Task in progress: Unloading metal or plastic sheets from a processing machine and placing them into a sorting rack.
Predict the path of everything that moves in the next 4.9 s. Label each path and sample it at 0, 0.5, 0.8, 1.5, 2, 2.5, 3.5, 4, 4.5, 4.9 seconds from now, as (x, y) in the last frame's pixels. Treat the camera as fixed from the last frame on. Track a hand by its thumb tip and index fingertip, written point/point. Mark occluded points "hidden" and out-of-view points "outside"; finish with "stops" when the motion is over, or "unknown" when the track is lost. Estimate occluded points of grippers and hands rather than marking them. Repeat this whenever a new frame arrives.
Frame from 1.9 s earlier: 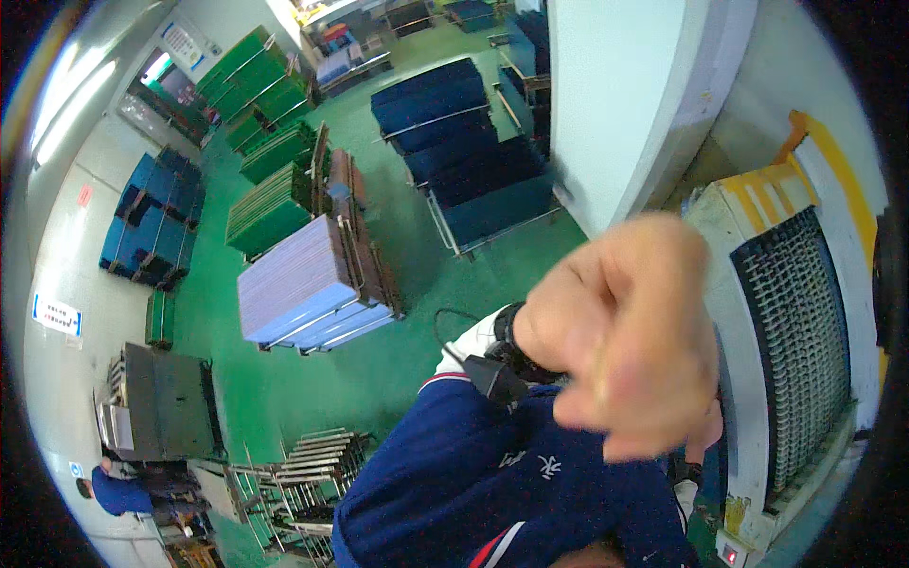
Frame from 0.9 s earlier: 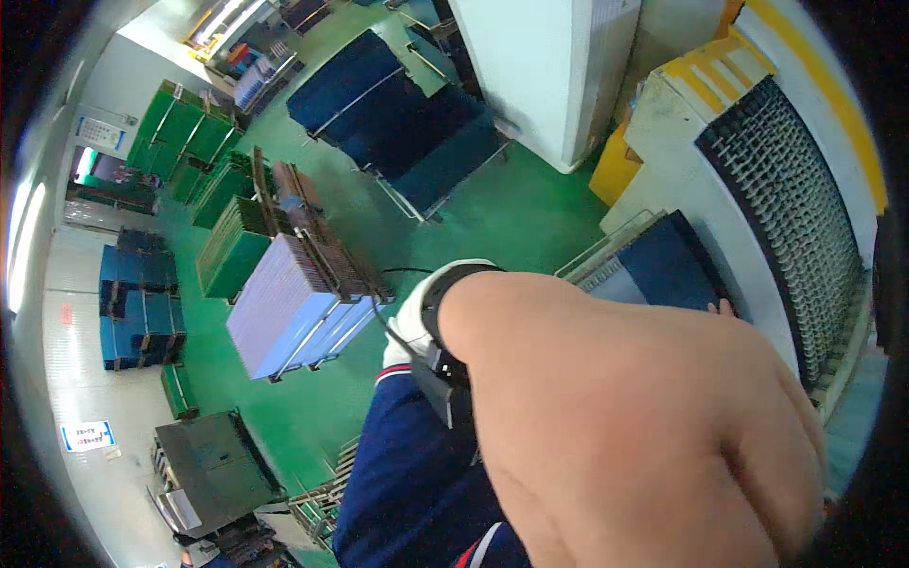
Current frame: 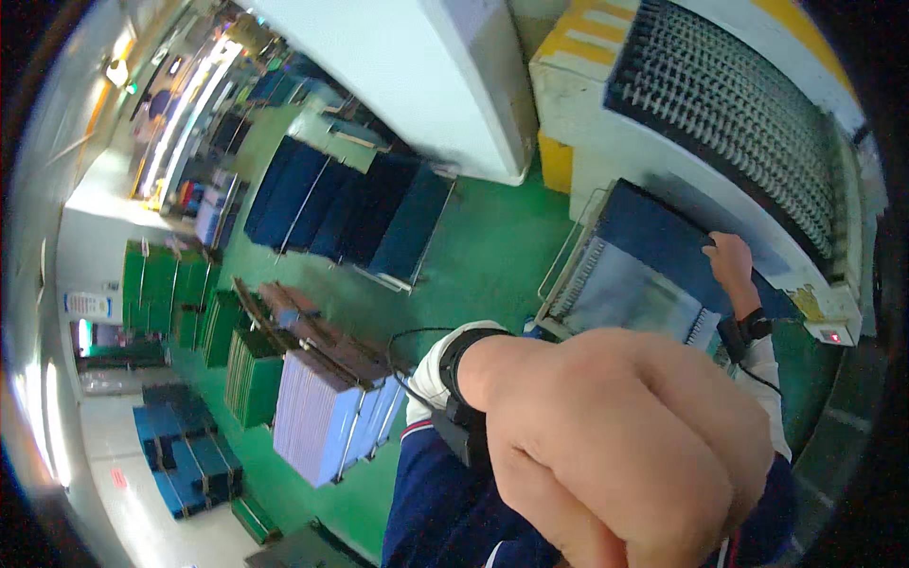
blue rectangular sheet: (670, 248) (776, 200) (779, 153) (775, 83) stops
blue rectangular sheet: hidden hidden (708, 239) (708, 239) (708, 239) (699, 235) (679, 244) (722, 204) (754, 186) (760, 179)
left hand: outside/(668, 543) (625, 111)/(656, 163) (594, 104)/(618, 141) (525, 195)/(530, 224) (534, 242)/(530, 246) (525, 243)/(526, 244) (486, 273)/(491, 278) (497, 275)/(500, 282) (472, 306)/(476, 315) (473, 316)/(476, 324)
right hand: (709, 253)/(715, 240) (822, 259)/(820, 252) (814, 243)/(811, 236) (783, 155)/(778, 156) (778, 161)/(769, 162) (710, 248)/(714, 236) (705, 249)/(711, 238) (801, 238)/(805, 224) (793, 276)/(787, 269) (768, 260)/(764, 263)

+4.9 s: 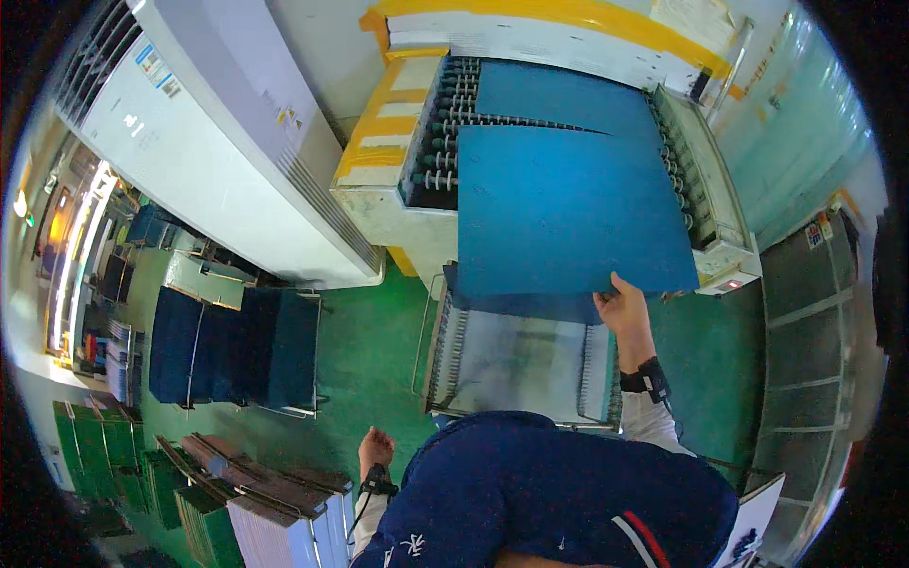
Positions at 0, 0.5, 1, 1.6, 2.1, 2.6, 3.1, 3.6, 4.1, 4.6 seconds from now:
blue rectangular sheet: (571, 210) (577, 199) (584, 194) (587, 188) (599, 162) stops
left hand: (370, 428)/(374, 434) (375, 432)/(377, 438) (375, 436)/(379, 441) (377, 438)/(379, 443) (377, 438)/(380, 443) (379, 442)/(384, 445) (390, 436)/(395, 440) stops
right hand: (617, 271)/(614, 274) (602, 266)/(599, 274) (599, 260)/(595, 267) (599, 253)/(595, 260) (555, 272)/(558, 266) (555, 288)/(557, 281) stops

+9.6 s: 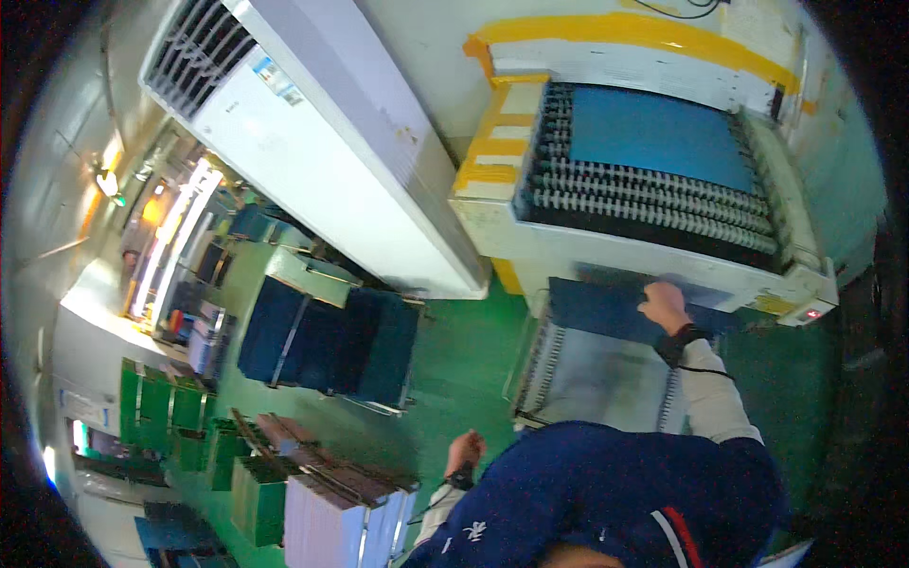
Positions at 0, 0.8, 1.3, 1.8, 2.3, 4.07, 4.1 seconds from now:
blue rectangular sheet: (625, 308) (634, 294) (673, 207) (666, 245) (661, 239) (659, 211) (659, 209)
left hand: (474, 434)/(478, 439) (467, 428)/(470, 430) (471, 425)/(473, 429) (469, 416)/(470, 419) (467, 419)/(469, 422) (468, 427)/(468, 431) (468, 428)/(468, 431)
right hand: (644, 308)/(650, 299) (671, 281)/(678, 279) (790, 206)/(789, 210) (723, 309)/(727, 300) (690, 309)/(691, 310) (678, 272)/(677, 277) (678, 272)/(677, 276)

